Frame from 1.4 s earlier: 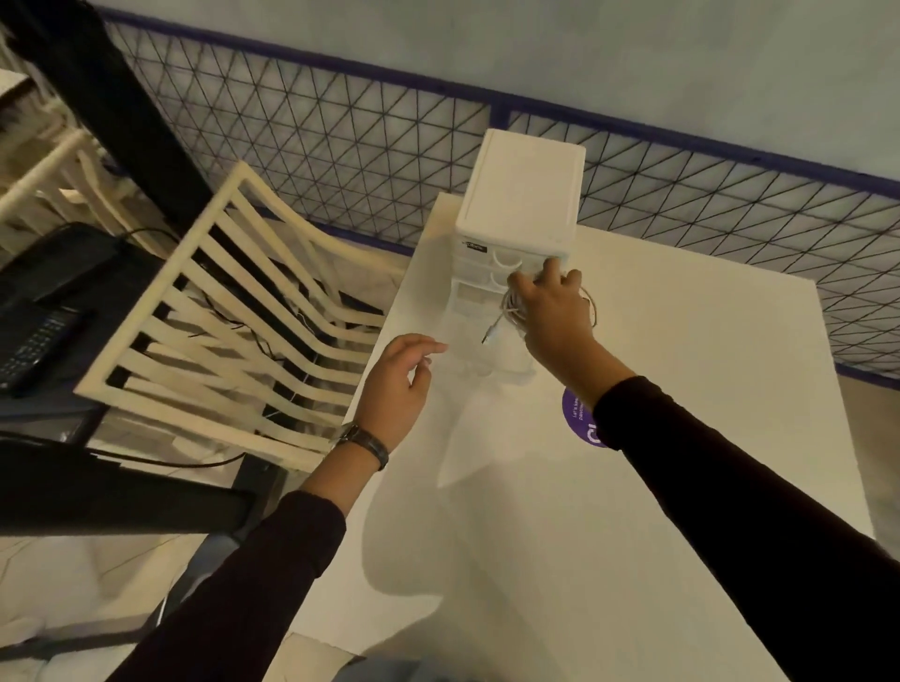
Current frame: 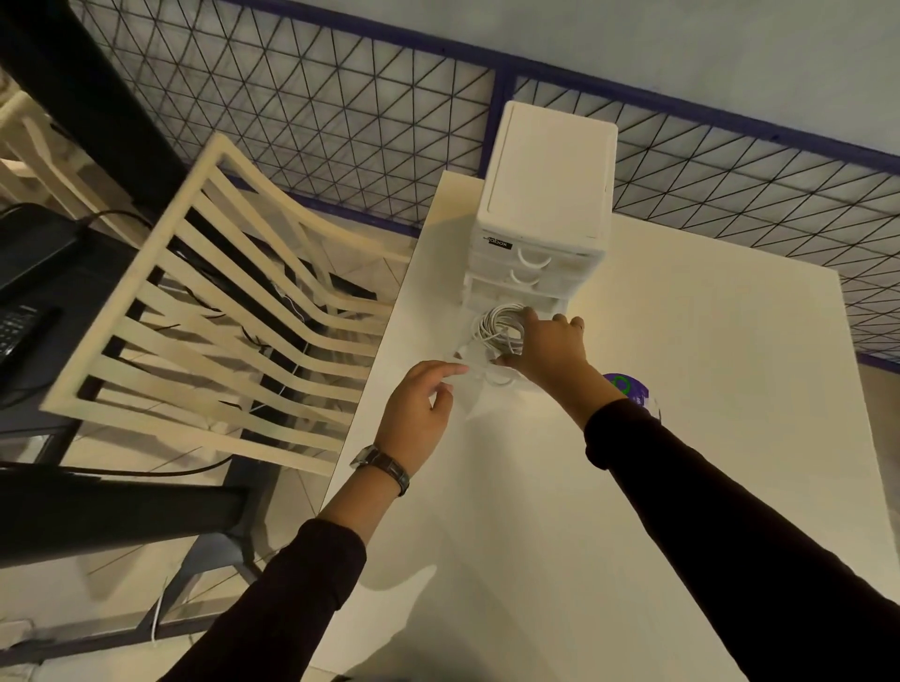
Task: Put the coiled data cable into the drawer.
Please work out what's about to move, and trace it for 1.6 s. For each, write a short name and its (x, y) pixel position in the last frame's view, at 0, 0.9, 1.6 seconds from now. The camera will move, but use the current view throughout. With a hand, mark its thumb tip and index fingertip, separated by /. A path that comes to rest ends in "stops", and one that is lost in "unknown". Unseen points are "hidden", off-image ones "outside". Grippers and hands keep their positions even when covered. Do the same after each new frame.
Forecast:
coiled white data cable: (501, 330) (531, 305) (531, 305)
clear plastic drawer: (506, 342) (508, 336) (510, 304)
left hand: (443, 386)/(465, 366) (467, 374)/(448, 341) (478, 302)/(458, 288)
right hand: (490, 356)/(522, 316) (553, 225)/(552, 195) (554, 225)/(551, 195)

